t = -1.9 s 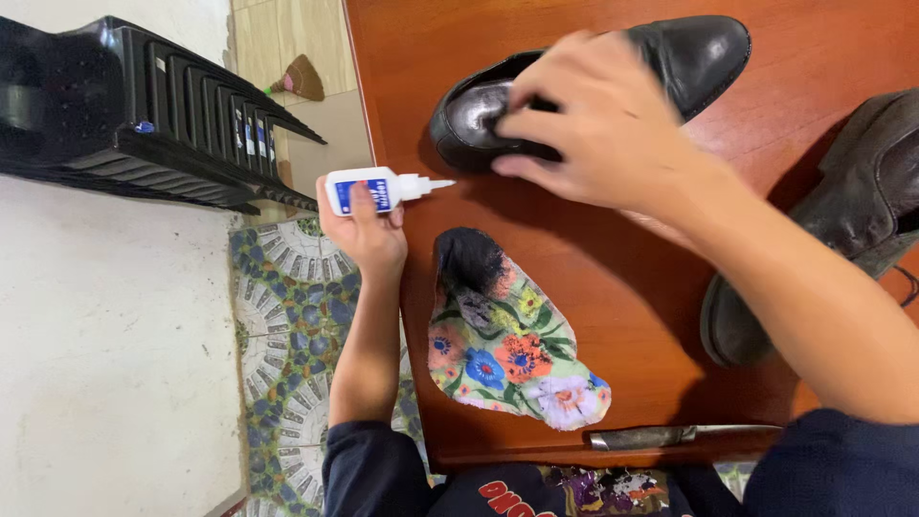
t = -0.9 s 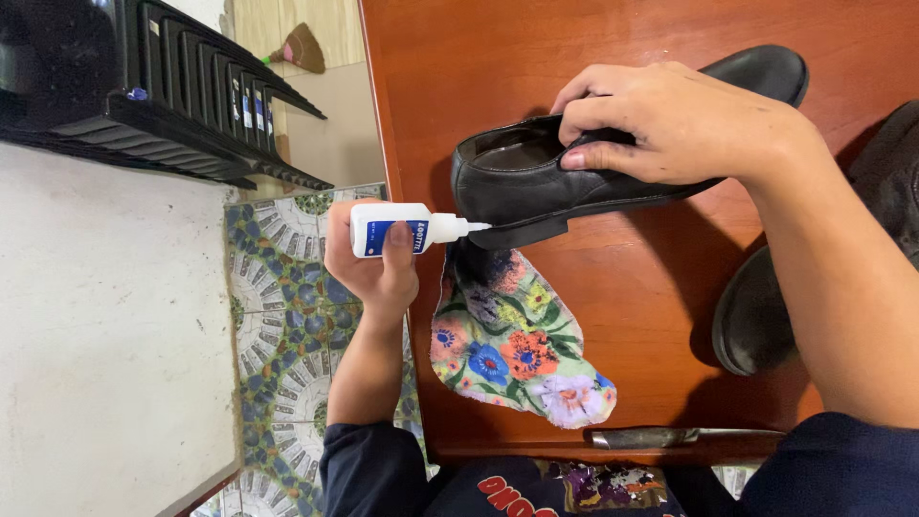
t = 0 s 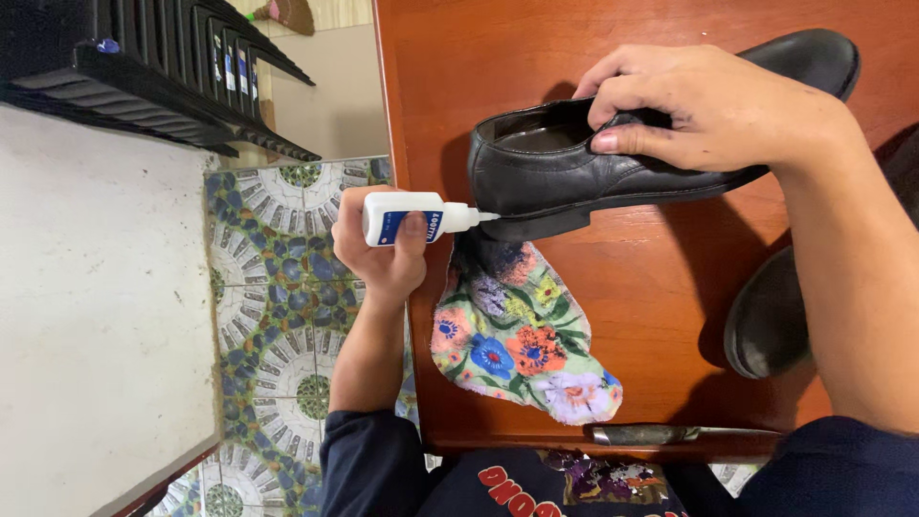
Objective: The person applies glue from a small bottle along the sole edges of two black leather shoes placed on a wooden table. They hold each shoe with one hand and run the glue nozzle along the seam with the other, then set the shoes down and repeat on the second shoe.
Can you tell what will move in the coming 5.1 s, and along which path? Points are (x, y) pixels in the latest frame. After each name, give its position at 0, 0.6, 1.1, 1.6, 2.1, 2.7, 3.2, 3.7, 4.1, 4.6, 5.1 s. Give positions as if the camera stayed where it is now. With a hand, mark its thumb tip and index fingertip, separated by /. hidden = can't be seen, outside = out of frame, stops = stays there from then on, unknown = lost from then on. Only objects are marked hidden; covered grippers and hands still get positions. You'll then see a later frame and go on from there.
white glue bottle with blue label: (418, 218) (416, 222) (399, 208) (392, 192) (414, 225) (441, 229) (472, 225) (492, 224) (501, 218) (485, 203) (516, 202)
left hand: (414, 207)/(394, 198) (412, 210)/(392, 201) (381, 195)/(378, 194) (374, 178)/(377, 183) (404, 214)/(393, 212) (443, 219)/(416, 208) (484, 215)/(455, 201) (511, 213)/(479, 196) (520, 206)/(490, 193) (496, 190)/(465, 177) (535, 193)/(504, 177)
right hand: (608, 148)/(606, 125) (609, 153)/(607, 133) (613, 153)/(612, 132) (617, 156)/(614, 136) (606, 154)/(604, 131) (605, 155)/(603, 131) (604, 156)/(601, 130) (608, 156)/(606, 132) (602, 159)/(595, 124) (639, 181)/(650, 67) (639, 178)/(648, 80)

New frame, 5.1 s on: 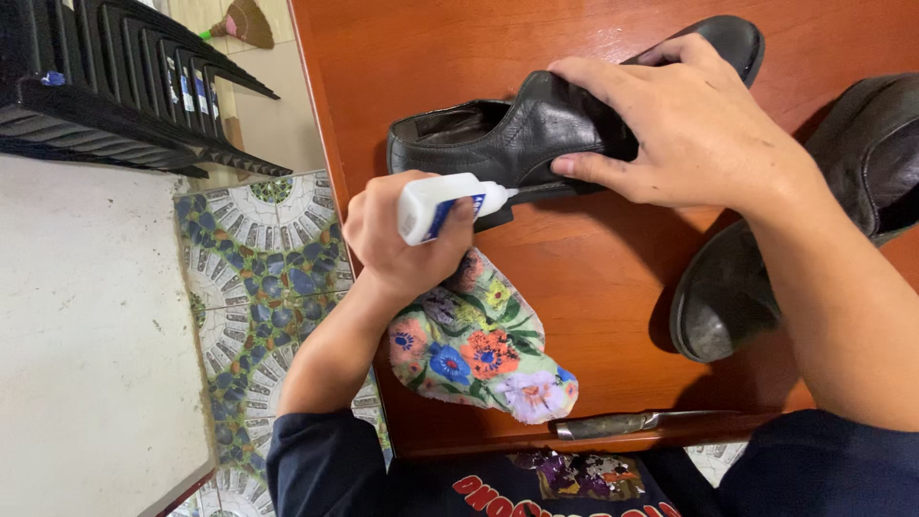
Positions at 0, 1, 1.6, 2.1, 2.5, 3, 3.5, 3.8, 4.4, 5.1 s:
white glue bottle with blue label: (448, 205) (448, 219) (443, 209) (445, 214) (460, 213) (472, 211) (464, 211) (494, 206) (493, 204) (512, 193)
shiny black leather shoe: (574, 129) (545, 139) (530, 139) (514, 145) (510, 148) (504, 151) (522, 149) (515, 151) (514, 155) (488, 147)
left hand: (467, 195)/(432, 183) (476, 206)/(440, 190) (467, 198)/(433, 189) (472, 200)/(437, 192) (487, 202)/(452, 192) (499, 201)/(467, 190) (489, 199)/(457, 190) (520, 198)/(487, 186) (525, 193)/(493, 181) (543, 184)/(511, 171)
right hand: (566, 169)/(562, 73) (531, 194)/(527, 89) (533, 203)/(516, 92) (540, 183)/(534, 101) (537, 190)/(536, 113) (533, 191)/(530, 111) (552, 193)/(555, 111) (545, 194)/(549, 111) (608, 201)/(544, 93) (601, 194)/(544, 92)

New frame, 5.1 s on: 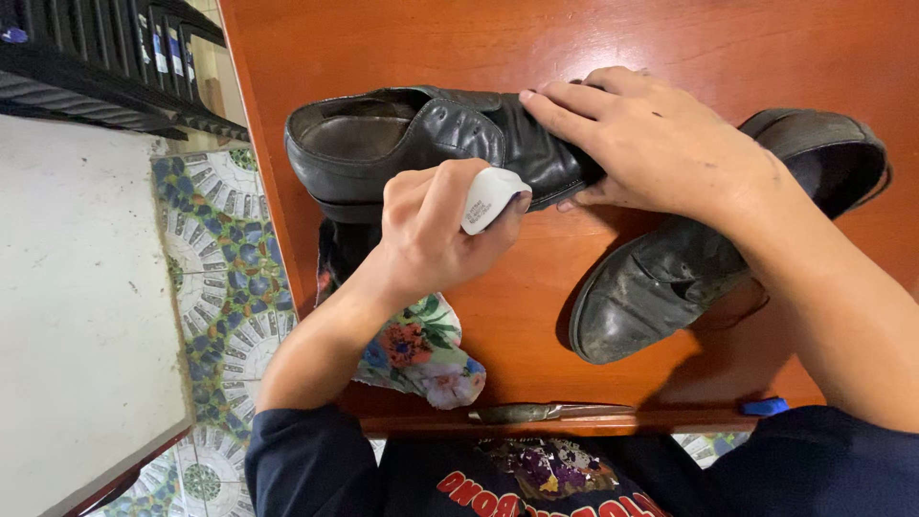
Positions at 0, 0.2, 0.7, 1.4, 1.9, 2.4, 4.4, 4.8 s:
white glue bottle with blue label: (494, 198) (500, 199) (523, 195) (569, 180) (369, 167) (351, 203) (375, 169) (400, 160)
shiny black leather shoe: (474, 148) (473, 148) (470, 149) (459, 149) (468, 147) (444, 147) hidden (551, 46)
left hand: (526, 191)/(493, 176) (527, 190)/(499, 178) (551, 189)/(523, 173) (598, 181)/(572, 160) (372, 163)/(340, 142) (303, 213)/(337, 191) (376, 210)/(383, 174) (398, 201)/(404, 172)
right hand: (584, 202)/(533, 96) (578, 203)/(539, 90) (591, 188)/(560, 94) (584, 194)/(557, 93) (614, 179)/(569, 69) (707, 209)/(721, 189) unknown

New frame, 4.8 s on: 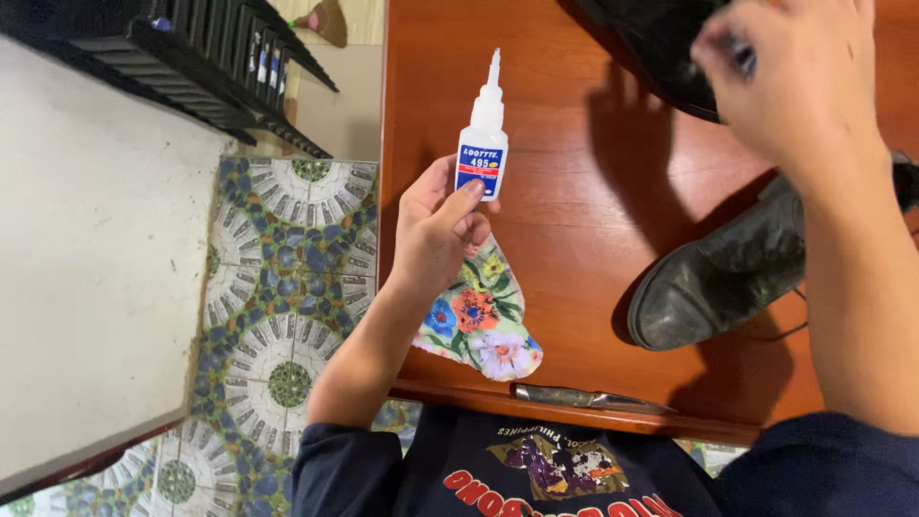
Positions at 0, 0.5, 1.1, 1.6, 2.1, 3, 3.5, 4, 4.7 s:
white glue bottle with blue label: (484, 146) (544, 174) (553, 193) (524, 201) (528, 241) (526, 237) (536, 222) (553, 249) (568, 239)
shiny black leather shoe: (668, 43) (683, 102) stops
dusty black leather shoe: (768, 251) (768, 251) (730, 252) (743, 235) (724, 223) (746, 228) (752, 228) (705, 211) (711, 215)
left hand: (476, 183)/(483, 159) (534, 213)/(541, 189) (537, 222)/(546, 208) (509, 221)/(521, 211) (506, 261)/(534, 231) (500, 254)/(532, 228) (514, 236)/(535, 209) (531, 260)/(543, 232) (544, 247)/(566, 229)
right hand: (724, 72)/(735, 59) (734, 264)/(740, 257) (612, 347)/(607, 299) (620, 318)/(607, 240) (603, 316)/(583, 233) (601, 311)/(561, 259) (618, 301)/(653, 238) (563, 291)/(594, 236) (591, 299)/(590, 288)

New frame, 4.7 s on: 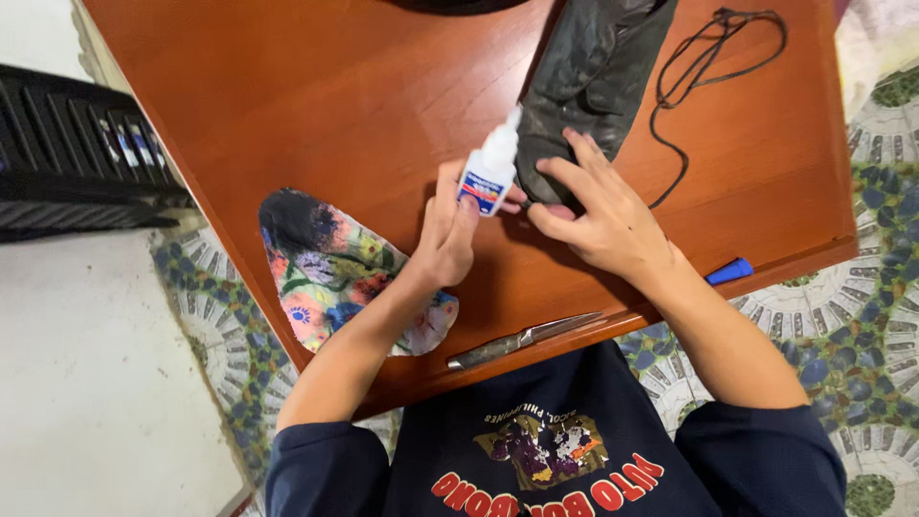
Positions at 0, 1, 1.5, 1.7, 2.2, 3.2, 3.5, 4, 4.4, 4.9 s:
white glue bottle with blue label: (490, 171) (457, 89) (310, 106) (289, 126) (315, 136) (333, 151) (330, 124) (342, 134) (438, 157) (453, 173)
dusty black leather shoe: (592, 79) (673, 83) (593, 189) (536, 133) (513, 102) (525, 129) (522, 133) (517, 138) (504, 129) (492, 128)
left hand: (467, 191)/(486, 161) (447, 128)/(462, 89) (322, 154)/(305, 97) (300, 162)/(292, 112) (328, 177)/(312, 119) (329, 199)/(336, 144) (322, 161)/(333, 131) (344, 178)/(324, 133) (416, 185)/(419, 146) (434, 200)/(438, 156)
right hand: (543, 216)/(534, 207) (687, 243)/(738, 204) (775, 265)/(771, 257) (666, 186)/(685, 148) (587, 159)/(622, 107) (620, 183)/(625, 183) (613, 193)/(625, 195) (628, 201)/(651, 205) (612, 197)/(645, 178) (502, 161)/(514, 102)

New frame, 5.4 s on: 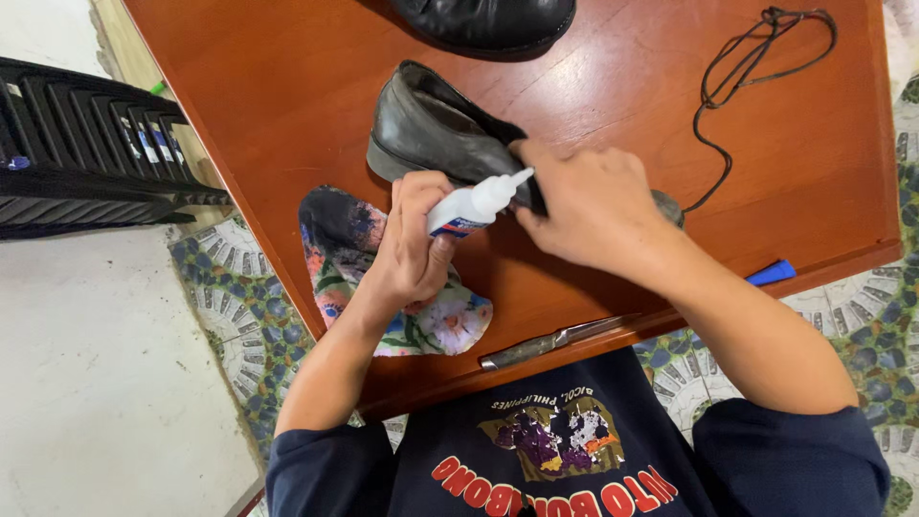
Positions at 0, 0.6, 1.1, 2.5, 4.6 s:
white glue bottle with blue label: (471, 207) (462, 223) (462, 232) (393, 147) (278, 228)
dusty black leather shoe: (505, 162) (498, 173) (504, 177) (518, 90) (413, 178)
left hand: (453, 228)/(450, 191) (443, 242)/(440, 211) (447, 253)/(442, 223) (375, 175)/(396, 151) (281, 263)/(276, 219)
right hand: (519, 208)/(523, 143) (517, 211)/(518, 129) (518, 221)/(514, 127) (557, 186)/(575, 78) outside

